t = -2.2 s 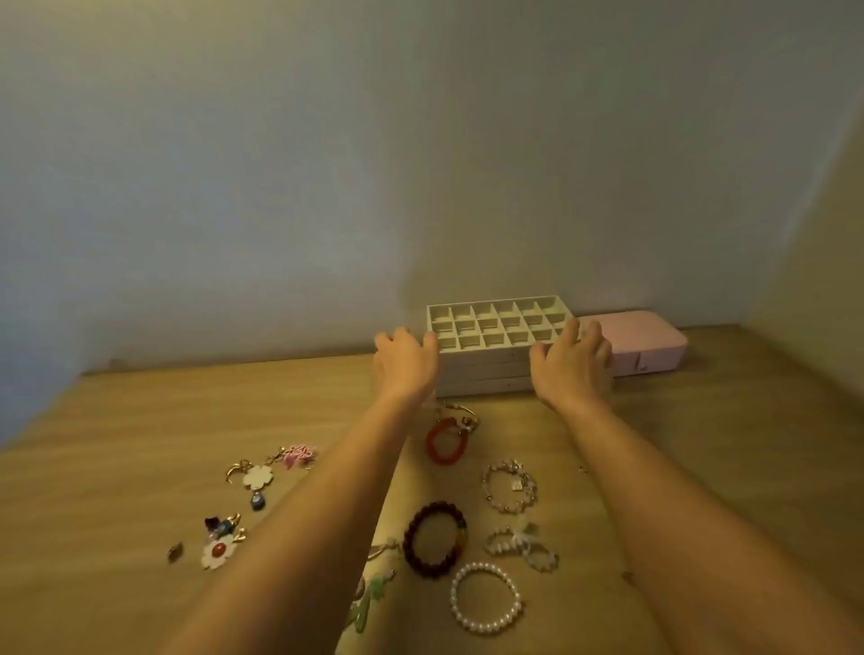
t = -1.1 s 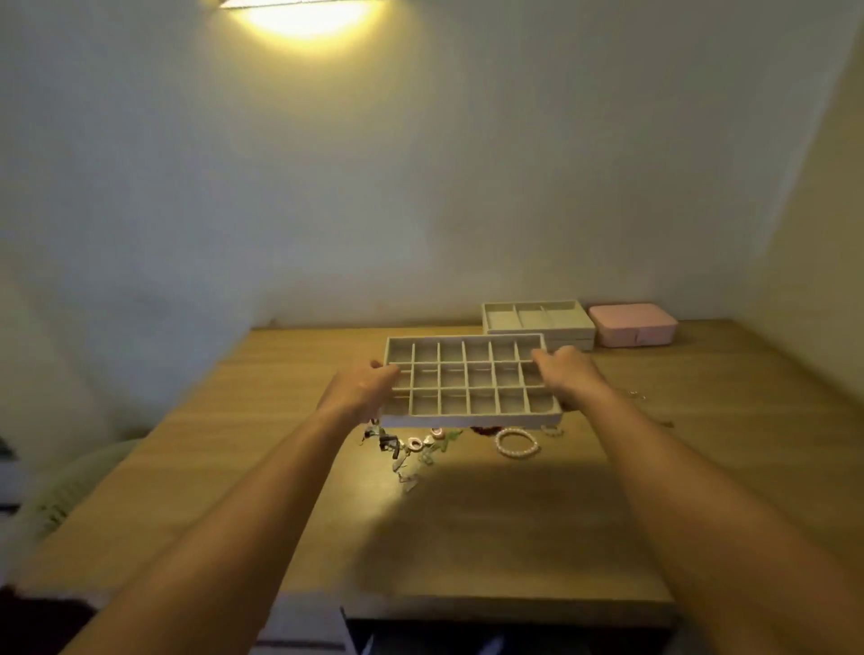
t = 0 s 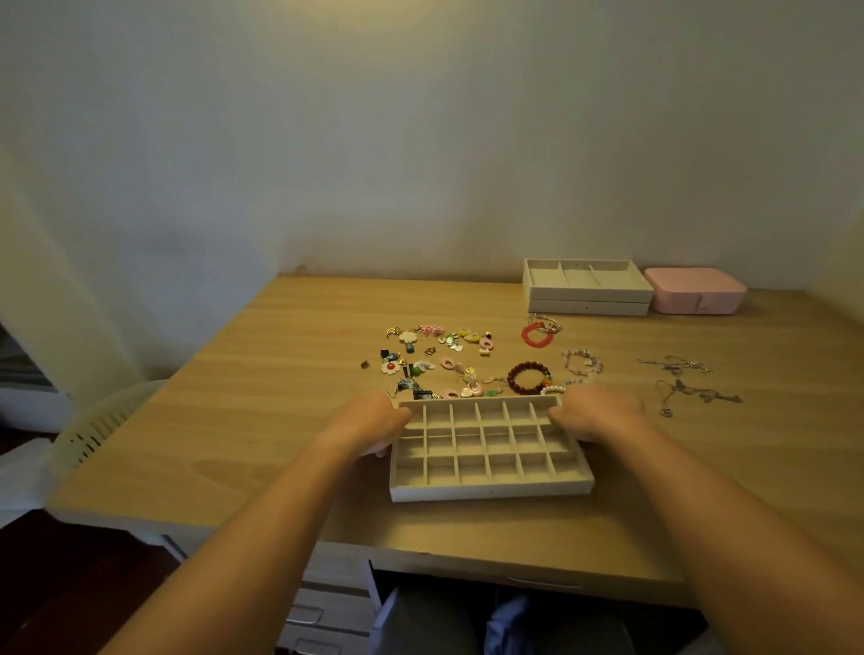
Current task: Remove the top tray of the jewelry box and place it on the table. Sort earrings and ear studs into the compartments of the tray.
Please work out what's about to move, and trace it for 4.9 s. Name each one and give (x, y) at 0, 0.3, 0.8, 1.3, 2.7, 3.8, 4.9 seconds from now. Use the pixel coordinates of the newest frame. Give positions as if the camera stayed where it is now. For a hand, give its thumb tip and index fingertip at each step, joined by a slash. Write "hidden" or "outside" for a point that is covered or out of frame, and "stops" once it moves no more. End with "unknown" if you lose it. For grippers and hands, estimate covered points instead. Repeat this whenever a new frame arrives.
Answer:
pink hoop earring with white heart: (451, 394) (451, 394) (455, 393) (463, 347) (450, 341) (412, 413) (410, 411)
left hand: (403, 412)/(392, 443) (412, 365)/(404, 381) (456, 392)/(453, 385) (464, 347)/(455, 346) (438, 347)/(438, 341) (410, 409)/(417, 407) (408, 403)/(408, 408)
right hand: (549, 409)/(567, 423) (501, 376)/(503, 381) (469, 364)/(458, 359) (455, 359)/(448, 348) (454, 347)/(445, 339) (410, 406)/(408, 402) (411, 398)/(409, 390)

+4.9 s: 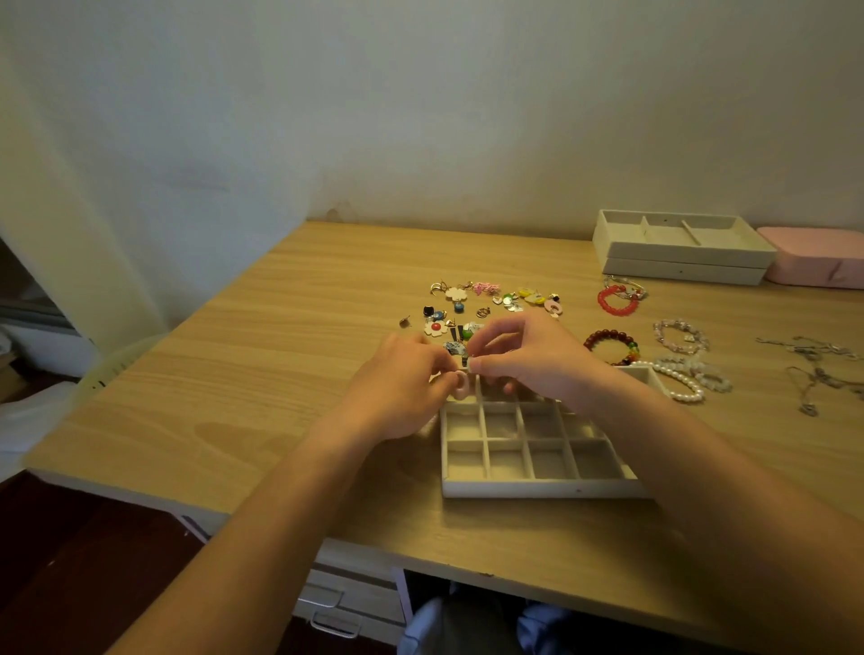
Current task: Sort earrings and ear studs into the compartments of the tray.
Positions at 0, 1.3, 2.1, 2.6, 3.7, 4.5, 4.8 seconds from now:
pink hoop earring with white heart: (460, 382) (480, 396) (481, 400) stops
pink hoop earring with white heart: (508, 327) (508, 327) (508, 327) (508, 327) (507, 329) (513, 281) (512, 287)
left hand: (462, 371)/(461, 378) (476, 396)/(478, 394) (467, 400)/(490, 406) (469, 398)/(490, 406) (465, 306)/(478, 304) (513, 295)/(497, 281) (512, 301)/(507, 282)
right hand: (468, 366)/(466, 355) (487, 378)/(473, 384) (474, 388)/(467, 390) (482, 383)/(479, 386) (516, 327)/(508, 325) (512, 289)/(499, 273) (518, 277)/(506, 273)

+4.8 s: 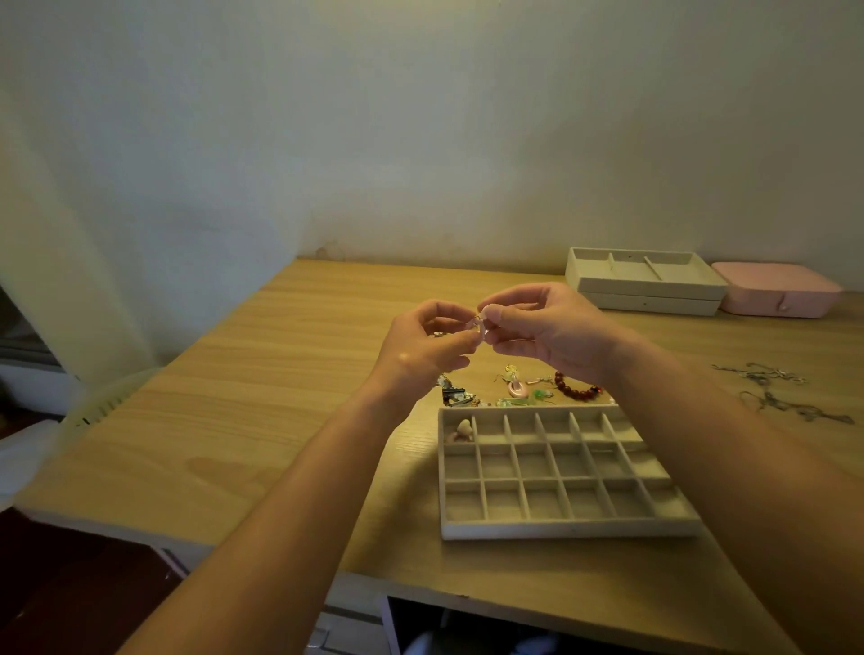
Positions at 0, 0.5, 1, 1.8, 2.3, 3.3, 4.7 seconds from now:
pink hoop earring with white heart: (483, 324) (483, 337) (488, 342) (478, 376) (464, 382) (455, 426) (464, 431)
left hand: (483, 338)/(478, 320) (479, 346)/(483, 334) (462, 330)/(483, 343) (466, 348)/(473, 339) (455, 367)/(448, 355) (450, 406)/(465, 408) (459, 430)/(446, 410)
right hand: (488, 316)/(477, 312) (477, 353)/(473, 333) (484, 334)/(487, 330) (468, 354)/(473, 348) (464, 396)/(461, 367) (451, 428)/(453, 423) (483, 408)/(462, 421)

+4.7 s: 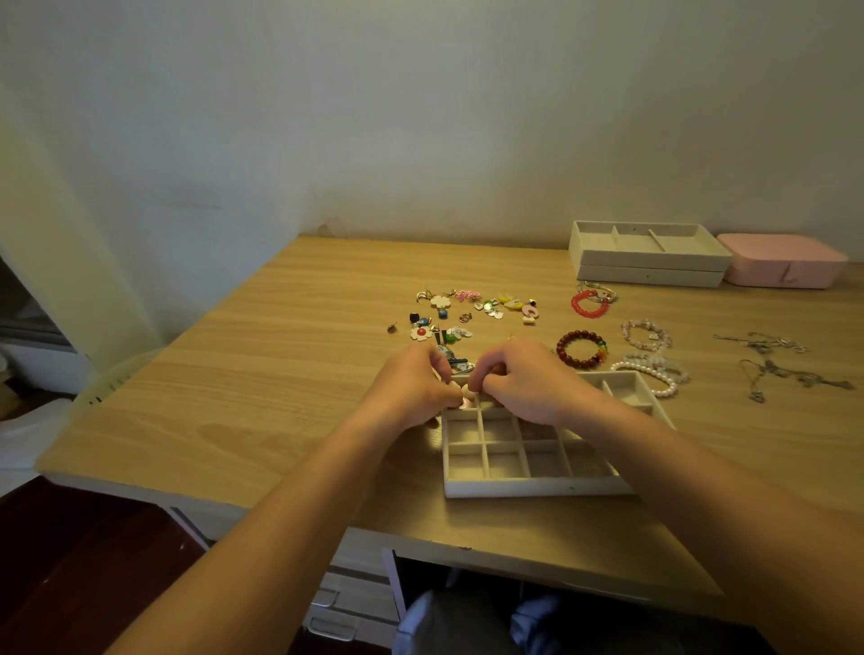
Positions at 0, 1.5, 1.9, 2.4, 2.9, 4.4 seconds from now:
pink hoop earring with white heart: (531, 312) (525, 316) (532, 293) (540, 264) (539, 275) (517, 400)
left hand: (461, 397)/(449, 378) (510, 279)/(515, 274) (502, 280)/(506, 274) (524, 268)/(530, 279) (521, 268)/(525, 268) (514, 385)/(516, 378)
right hand: (484, 375)/(464, 388) (517, 311)/(530, 311) (523, 285)/(529, 284) (539, 271)/(532, 258) (540, 283)/(535, 275) (510, 400)/(513, 394)

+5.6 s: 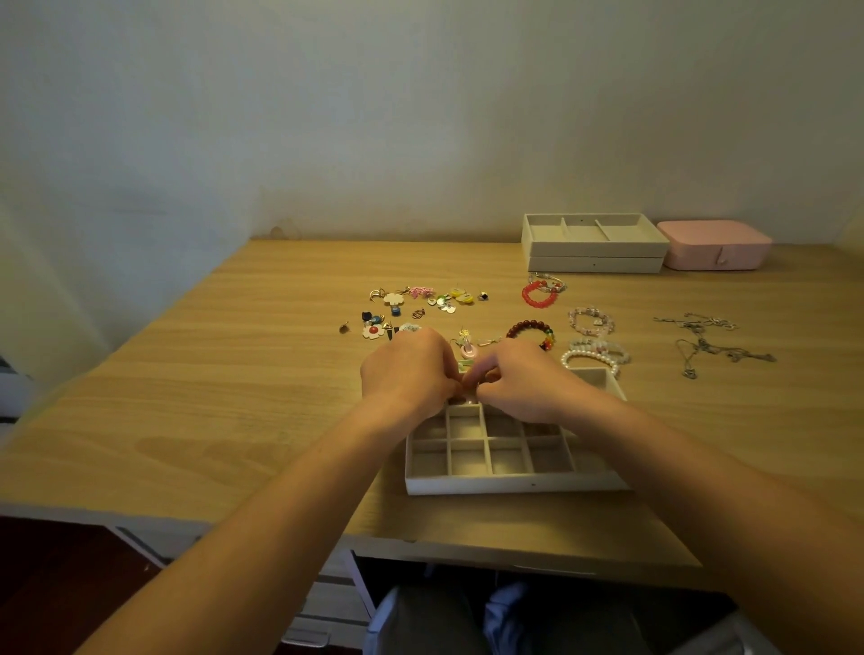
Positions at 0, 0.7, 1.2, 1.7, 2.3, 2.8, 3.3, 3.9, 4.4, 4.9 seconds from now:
pink hoop earring with white heart: (468, 350) (468, 350) (468, 350) (468, 350) (472, 337) (479, 358) (479, 358) (471, 352) (472, 319) (468, 326)
left hand: (461, 378)/(455, 371) (450, 373)/(452, 372) (440, 358)/(445, 360) (439, 316)/(445, 313) (442, 314)/(444, 306) (467, 327)/(473, 315) (452, 330)/(455, 335) (440, 311)/(448, 309) (475, 306)/(467, 310) (476, 323)/(468, 315)
right hand: (469, 387)/(452, 391) (472, 385)/(458, 391) (474, 375)/(459, 381) (458, 334)/(461, 324) (467, 318)/(463, 314) (473, 310)/(469, 305) (459, 329)/(459, 322) (465, 346)/(460, 338) (472, 313)/(464, 309) (460, 318)/(466, 321)

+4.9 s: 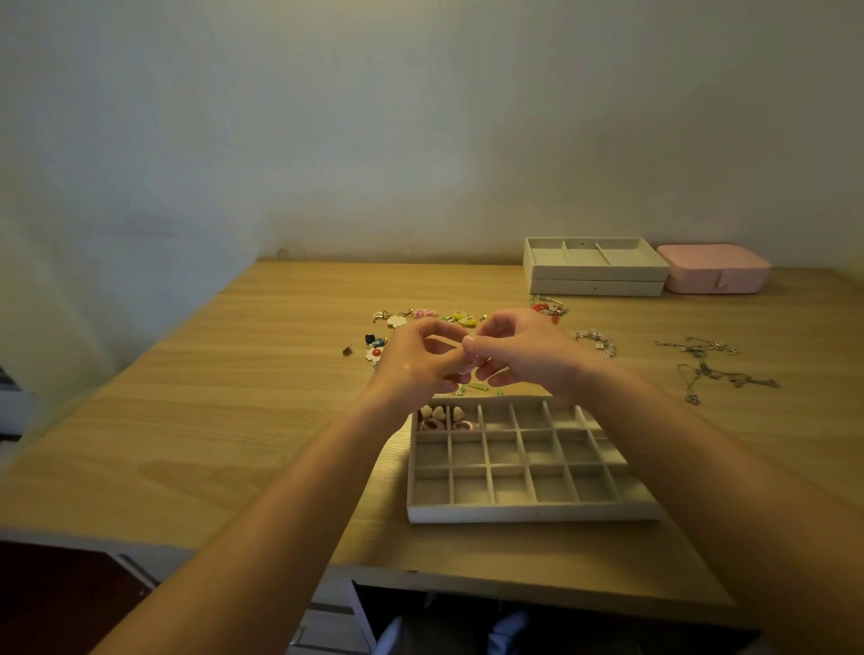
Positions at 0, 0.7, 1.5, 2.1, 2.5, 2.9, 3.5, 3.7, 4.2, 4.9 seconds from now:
pink hoop earring with white heart: (471, 352) (467, 361) (466, 400) (470, 416) (468, 418) (463, 418) (467, 418) (468, 419) stops
left hand: (478, 349)/(471, 341) (466, 378)/(471, 359) (471, 398)/(463, 397) (466, 410)/(462, 407) (469, 409)/(462, 404) (450, 397)/(453, 391) (472, 404)/(468, 404) (470, 397)/(465, 401) (451, 384)/(459, 390) (476, 409)/(472, 405)
right hand: (463, 344)/(469, 346) (471, 359)/(467, 351) (468, 393)/(467, 387) (465, 413)/(468, 401) (462, 409)/(463, 400) (460, 408)/(460, 402) (459, 400)/(463, 399) (461, 394)/(464, 397) (478, 385)/(475, 387) (475, 396)/(483, 396)

